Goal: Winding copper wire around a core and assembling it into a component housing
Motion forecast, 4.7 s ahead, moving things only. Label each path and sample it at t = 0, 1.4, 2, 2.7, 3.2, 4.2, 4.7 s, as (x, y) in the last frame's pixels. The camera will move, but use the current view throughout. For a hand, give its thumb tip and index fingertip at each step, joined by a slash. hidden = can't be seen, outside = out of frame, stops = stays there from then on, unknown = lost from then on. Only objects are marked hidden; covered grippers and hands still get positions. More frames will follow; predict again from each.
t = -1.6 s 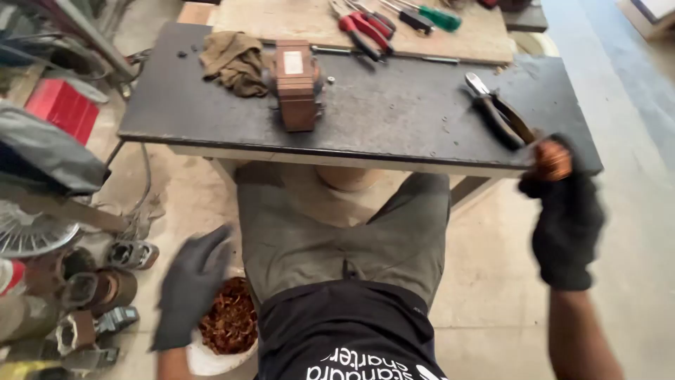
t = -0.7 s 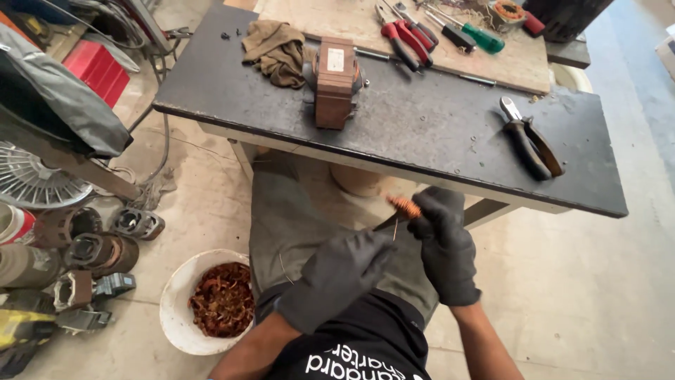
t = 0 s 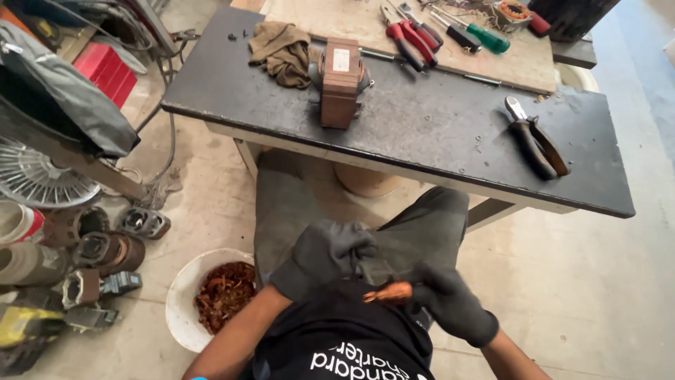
wound copper wire bundle: (393, 291) (391, 254) (381, 247) (404, 251) (571, 240) (626, 239) (468, 248)
left hand: (373, 258)/(374, 249) (370, 265)/(368, 267) (359, 277)/(364, 288) (370, 279)/(381, 268) (335, 265)/(339, 239) (284, 235)/(267, 256) (335, 241)/(335, 196)
right hand: (415, 287)/(398, 279) (414, 259)/(417, 250) (409, 254)/(405, 245) (424, 257)/(434, 253) (553, 239)/(576, 231) (627, 251)/(628, 260) (480, 257)/(473, 251)

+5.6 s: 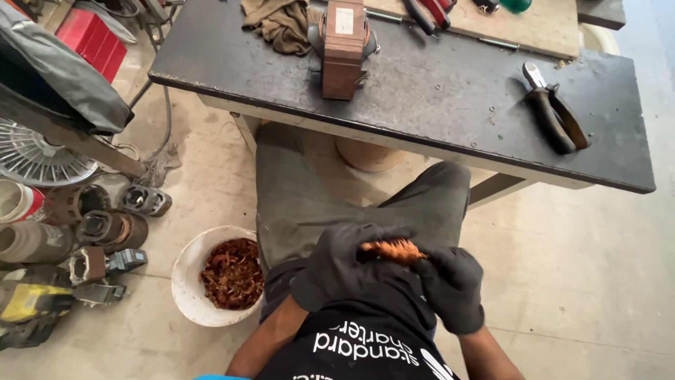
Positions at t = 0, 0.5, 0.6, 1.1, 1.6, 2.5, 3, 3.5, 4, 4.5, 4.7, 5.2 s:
wound copper wire bundle: (398, 251) (400, 246) (406, 238) (403, 280) (415, 226) (396, 258) (401, 276) (396, 222) (393, 260) (394, 238) (398, 228) (417, 242)
left hand: (404, 269)/(409, 230) (396, 259)/(405, 224) (382, 247)/(391, 225) (366, 246)/(386, 233) (367, 263)/(394, 254) (368, 256)/(376, 251) (376, 287)/(381, 268) (396, 267)/(389, 252) (386, 249)/(398, 245) (405, 253)/(398, 243) (403, 245)/(398, 215) (378, 248)/(399, 231)
right hand: (419, 259)/(416, 253) (419, 256)/(402, 259) (419, 250)/(406, 240) (423, 283)/(404, 254) (425, 252)/(426, 224) (408, 276)/(403, 249) (417, 258)/(409, 254) (414, 236)/(410, 215) (420, 251)/(400, 242) (418, 242)/(431, 202) (398, 268)/(408, 224) (432, 257)/(413, 255)

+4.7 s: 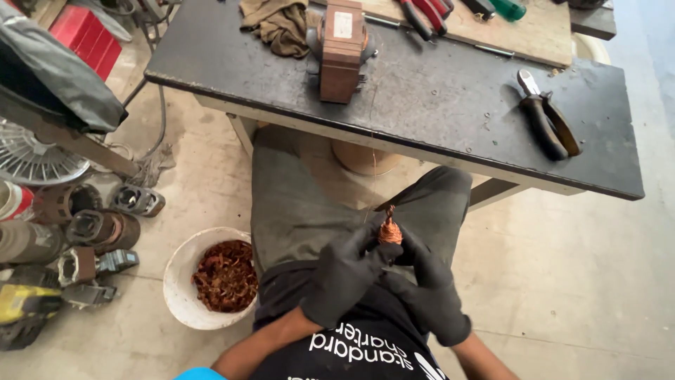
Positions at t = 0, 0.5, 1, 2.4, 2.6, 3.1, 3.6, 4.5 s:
wound copper wire bundle: (390, 231) (409, 245) (408, 239) (425, 219) (405, 257) (422, 218) (413, 220) (405, 213)
left hand: (395, 248)/(390, 218) (371, 251)/(392, 234) (380, 259)/(387, 263) (402, 235)/(398, 235) (398, 220)/(402, 220) (395, 219)/(393, 219) (413, 237)/(420, 190) (404, 214)/(408, 198)
right hand: (391, 270)/(400, 226) (424, 260)/(406, 258) (429, 265)/(425, 242) (437, 234)/(433, 230) (425, 258)/(412, 249) (434, 231)/(421, 227) (436, 228)/(408, 242) (423, 232)/(409, 235)

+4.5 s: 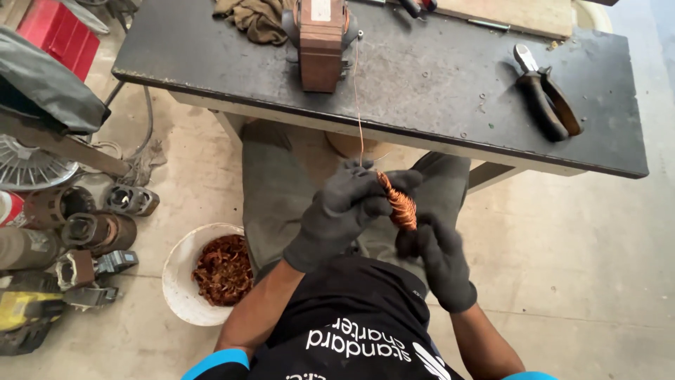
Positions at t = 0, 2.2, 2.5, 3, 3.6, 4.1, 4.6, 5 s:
wound copper wire bundle: (401, 208) (420, 91) (420, 114) (414, 105) (419, 135) (445, 107) (500, 33) (486, 38)
left hand: (399, 212)/(403, 193) (408, 49)/(427, 65) (413, 56)/(411, 73) (408, 54)/(419, 54) (408, 67)/(416, 75) (402, 100)/(445, 47) (286, 37)/(296, 19) outside

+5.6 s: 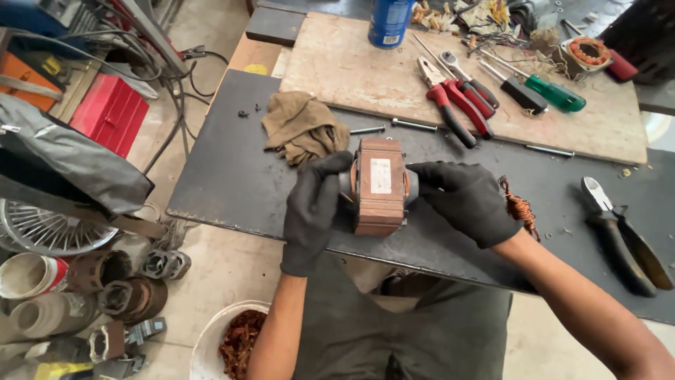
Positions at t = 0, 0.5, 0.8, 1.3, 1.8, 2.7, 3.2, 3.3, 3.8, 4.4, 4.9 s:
left hand: (335, 173)/(343, 158) (362, 200)/(361, 153) (351, 192)/(357, 157) (339, 177)/(350, 148) (348, 176)/(337, 162) (355, 188)/(341, 151) (353, 206)/(342, 158) (353, 209)/(343, 157) (345, 209)/(342, 154) (352, 206)/(357, 208) (343, 202)/(355, 184)
right hand: (423, 187)/(413, 165) (415, 193)/(421, 156) (417, 182)/(409, 158) (402, 180)/(399, 170) (401, 183)/(397, 179) (421, 167)/(420, 155) (404, 183)/(408, 156) (411, 180)/(414, 155) (407, 195)/(409, 151) (416, 192)/(422, 146) (425, 176)/(422, 151)

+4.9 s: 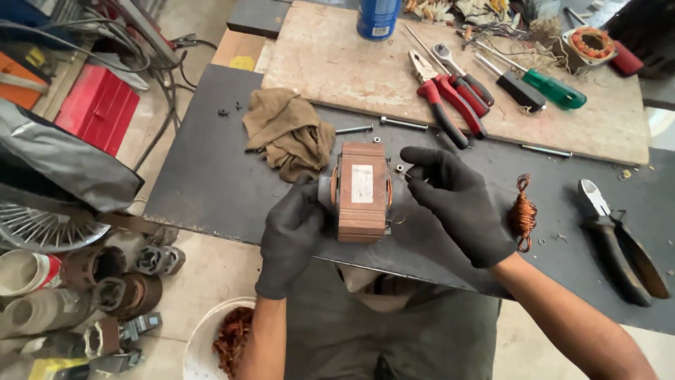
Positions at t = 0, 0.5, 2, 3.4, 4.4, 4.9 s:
left hand: (321, 207)/(333, 188) (318, 199)/(316, 158) (320, 195)/(310, 149) (318, 193)/(319, 179) (331, 212)/(316, 154) (325, 206)/(307, 159)
right hand: (407, 179)/(405, 152) (381, 201)/(380, 188) (387, 205)/(387, 204) (406, 182)/(406, 164) (377, 193)/(376, 183) (384, 209)/(372, 202)

